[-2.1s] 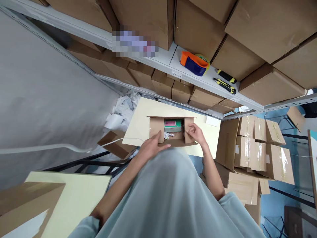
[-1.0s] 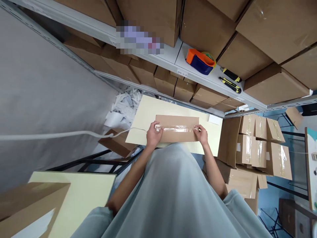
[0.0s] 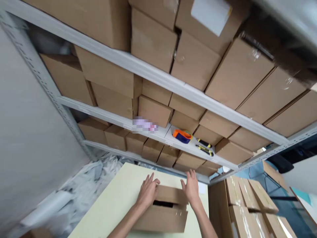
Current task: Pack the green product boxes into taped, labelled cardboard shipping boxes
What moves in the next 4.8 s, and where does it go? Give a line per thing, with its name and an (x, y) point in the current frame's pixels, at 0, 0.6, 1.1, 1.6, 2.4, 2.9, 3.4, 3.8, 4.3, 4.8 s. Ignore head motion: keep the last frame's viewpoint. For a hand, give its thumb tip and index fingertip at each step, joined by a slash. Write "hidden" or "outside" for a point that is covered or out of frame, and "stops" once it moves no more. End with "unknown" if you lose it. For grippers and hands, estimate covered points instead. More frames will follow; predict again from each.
orange and blue tape dispenser: (182, 136) (179, 135) (167, 183) (165, 204) (161, 236) (188, 227) (182, 196) (178, 197) (173, 201) (174, 204)
left hand: (153, 189)/(158, 184) (159, 172)/(163, 172) (151, 209)/(157, 206) (131, 234)/(135, 212) outside (125, 212)/(120, 217) (134, 197)/(131, 202) (135, 195)/(131, 200) (135, 199)/(131, 204) (142, 202)/(136, 198)
right hand: (184, 179)/(185, 173) (181, 142)/(181, 136) (158, 203)/(158, 194) (143, 233)/(146, 227) outside outside (180, 203)/(185, 206) (176, 203)/(181, 205) (172, 208)/(177, 209) (173, 214)/(179, 215)

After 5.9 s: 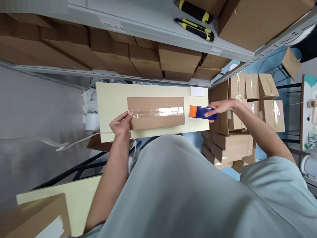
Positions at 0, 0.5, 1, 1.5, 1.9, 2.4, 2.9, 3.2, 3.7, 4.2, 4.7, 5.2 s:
orange and blue tape dispenser: (203, 112) (203, 109) (201, 111) (175, 73) outside outside outside stops
left hand: (133, 113)/(128, 112) (134, 114)/(129, 112) (134, 114)/(130, 112) (167, 88)/(170, 75) (134, 23)/outside (127, 93)/(115, 77) (145, 110)/(134, 110) (144, 111)/(136, 106) (151, 105)/(142, 93) (153, 102)/(147, 91) (128, 98)/(123, 100) (127, 115)/(129, 111)
right hand: (205, 118)/(209, 122) (200, 116)/(206, 116) (197, 116)/(197, 115) (174, 83)/(178, 76) outside (135, 15)/outside (174, 107)/(186, 102) (181, 105)/(183, 100) (158, 103)/(163, 92) (154, 101)/(159, 91) (182, 97)/(185, 96) (180, 114)/(184, 107)

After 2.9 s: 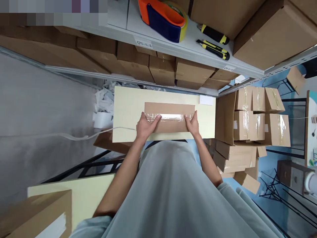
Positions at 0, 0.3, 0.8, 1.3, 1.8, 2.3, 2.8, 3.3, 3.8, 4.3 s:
brown cardboard shipping box: (169, 118) (170, 118) (170, 119) (170, 119) (170, 119) (170, 118) (171, 105) (169, 113) (170, 118) hidden
left hand: (160, 117)/(149, 115) (159, 117)/(151, 111) (167, 112)/(160, 101) (168, 109)/(163, 99) (146, 104)/(140, 105) (144, 120)/(145, 116) (147, 110)/(146, 103) (147, 128)/(147, 123) (152, 109)/(149, 105) unknown
right hand: (186, 116)/(196, 111) (193, 114)/(193, 109) (173, 111)/(178, 101) (169, 109)/(173, 100) (194, 107)/(195, 105) (192, 122)/(194, 115) unknown

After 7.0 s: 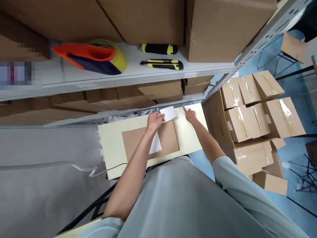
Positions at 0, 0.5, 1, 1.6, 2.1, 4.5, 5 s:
white shipping label: (168, 114) (159, 158) (142, 147) (128, 155) (124, 179) hidden hidden
left hand: (166, 114)/(165, 115) (138, 163)/(144, 160) (97, 190)/(119, 182) (76, 219)/(92, 208) (83, 211)/(91, 207) unknown
right hand: (181, 114)/(183, 109) (156, 160)/(159, 154) (117, 174)/(137, 167) (97, 185)/(120, 177) (74, 221)/(89, 208) unknown

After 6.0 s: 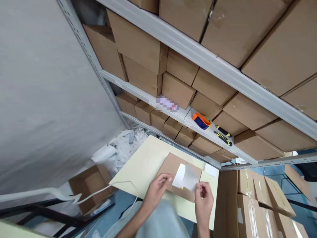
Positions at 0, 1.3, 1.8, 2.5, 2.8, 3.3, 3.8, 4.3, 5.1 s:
white shipping label: (189, 178) (168, 202) (188, 187) (187, 179) (185, 178) stops
left hand: (174, 177)/(171, 180) (184, 187)/(182, 181) (182, 190)/(178, 189) (181, 180)/(179, 183) (179, 178)/(178, 181) (179, 177)/(178, 179) (180, 178)/(178, 180) (180, 185)/(183, 175) (184, 176)/(185, 165)
right hand: (198, 184)/(197, 188) (174, 223)/(170, 226) (194, 198)/(193, 203) (192, 183)/(191, 187) (190, 182)/(189, 185) (190, 181)/(188, 184) (189, 183)/(189, 185) (182, 187)/(185, 176) (186, 180)/(190, 171)

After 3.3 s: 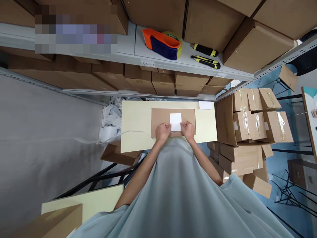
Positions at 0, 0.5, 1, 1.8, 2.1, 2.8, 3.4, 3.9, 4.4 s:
brown cardboard shipping box: (173, 123) (173, 123) (173, 123) (173, 123) (173, 123) (171, 123) (208, 165) (224, 223) outside
white shipping label: (176, 122) (176, 123) (175, 122) (175, 122) (175, 122) (177, 124) (225, 173) outside outside
left hand: (169, 125)/(170, 127) (170, 126)/(170, 127) (173, 130)/(173, 121) (175, 122)/(172, 113) (174, 127)/(172, 118) unknown
right hand: (182, 123)/(181, 126) (182, 125)/(182, 126) (176, 131)/(176, 122) (178, 125)/(179, 116) (178, 129)/(179, 120) (195, 132)/(192, 129) (230, 206)/(229, 188) outside outside

